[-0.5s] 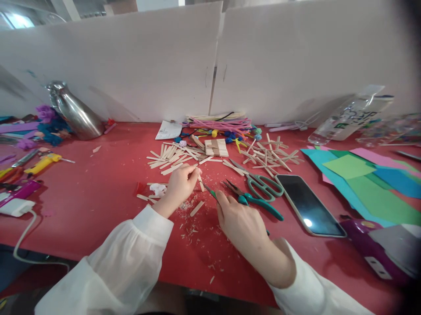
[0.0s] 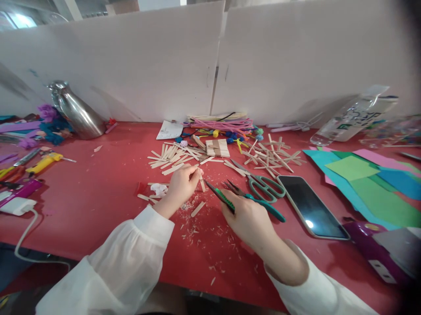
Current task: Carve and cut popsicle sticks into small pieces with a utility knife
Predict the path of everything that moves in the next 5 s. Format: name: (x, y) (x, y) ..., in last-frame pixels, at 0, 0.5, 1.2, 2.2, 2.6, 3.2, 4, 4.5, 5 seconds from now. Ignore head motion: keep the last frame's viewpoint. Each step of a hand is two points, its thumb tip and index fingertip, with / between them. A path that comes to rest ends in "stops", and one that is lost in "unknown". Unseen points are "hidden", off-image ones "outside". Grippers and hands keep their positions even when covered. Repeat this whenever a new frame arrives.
green utility knife: (224, 199) (223, 198) (217, 194) (225, 187) (224, 196) (224, 197) (234, 187) (232, 186) (232, 184)
wooden popsicle stick: (202, 183) (203, 183) (204, 183) (207, 186) (200, 183) (200, 184) (208, 183) (212, 179) (211, 177)
left hand: (200, 170)/(199, 181) (201, 170)/(199, 181) (201, 171)/(200, 182) (207, 172)/(201, 185) (199, 169)/(195, 180) (199, 169)/(197, 180) (202, 167)/(200, 178) (207, 169)/(208, 180) (214, 179)/(214, 187)
right hand: (225, 203)/(221, 195) (223, 203)/(221, 202) (227, 204)/(222, 196) (217, 194)/(221, 193) (223, 199)/(216, 191) (222, 200)/(214, 193) (223, 185)/(228, 192) (223, 184)/(227, 191) (220, 187)/(227, 190)

